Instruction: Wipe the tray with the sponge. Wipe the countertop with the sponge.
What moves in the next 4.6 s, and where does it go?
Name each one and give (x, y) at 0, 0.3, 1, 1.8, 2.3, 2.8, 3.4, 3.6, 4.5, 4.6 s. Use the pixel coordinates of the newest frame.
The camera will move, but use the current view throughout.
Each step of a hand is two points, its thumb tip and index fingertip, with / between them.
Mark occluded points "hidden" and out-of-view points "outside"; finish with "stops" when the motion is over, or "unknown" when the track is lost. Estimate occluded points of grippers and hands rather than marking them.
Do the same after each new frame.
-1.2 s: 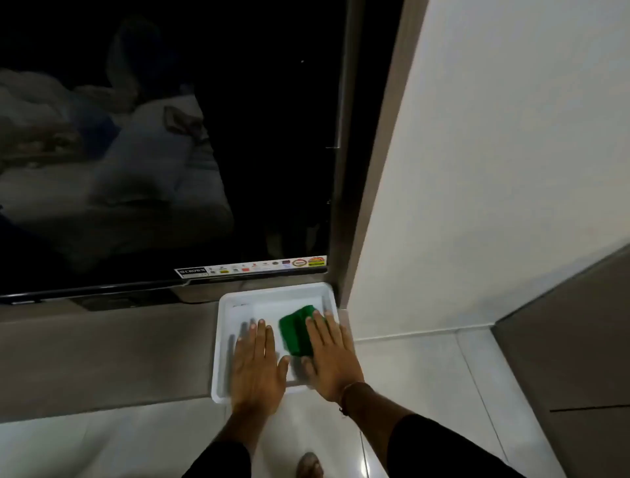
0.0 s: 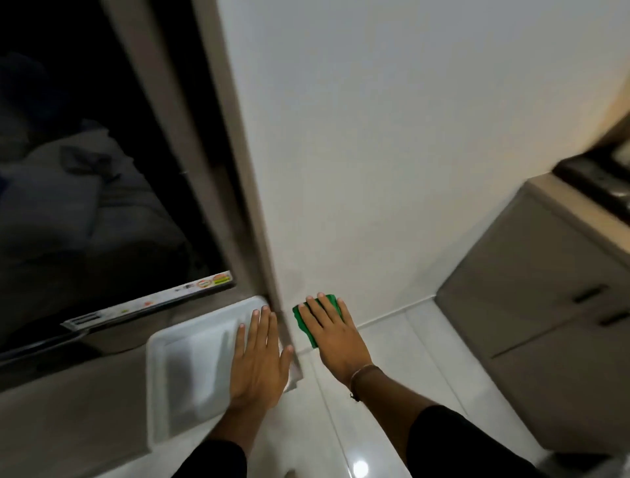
green sponge: (317, 317) (472, 312) outside outside outside outside outside outside outside outside
left hand: (289, 343)/(270, 317) (453, 324)/(424, 293) outside outside outside outside outside stops
right hand: (327, 331)/(305, 302) (491, 333)/(476, 292) outside outside outside outside outside outside outside outside

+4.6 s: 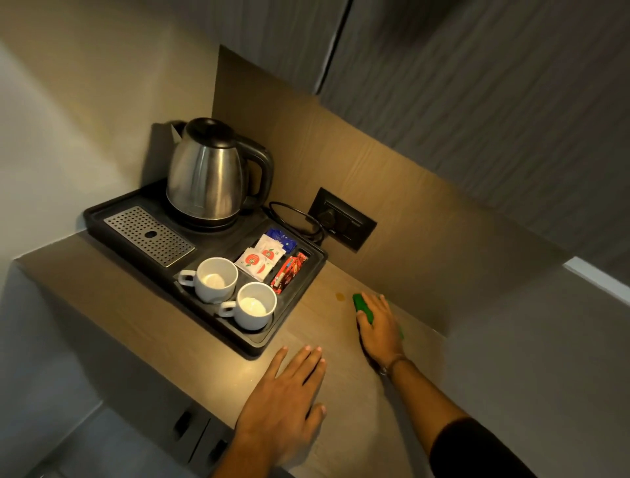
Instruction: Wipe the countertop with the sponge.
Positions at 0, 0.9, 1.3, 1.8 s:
green sponge: (369, 311) (360, 313) (381, 356) (388, 387)
right hand: (362, 312)/(364, 292) (352, 317)/(352, 294) (371, 359)/(372, 332) (367, 386)/(373, 355)

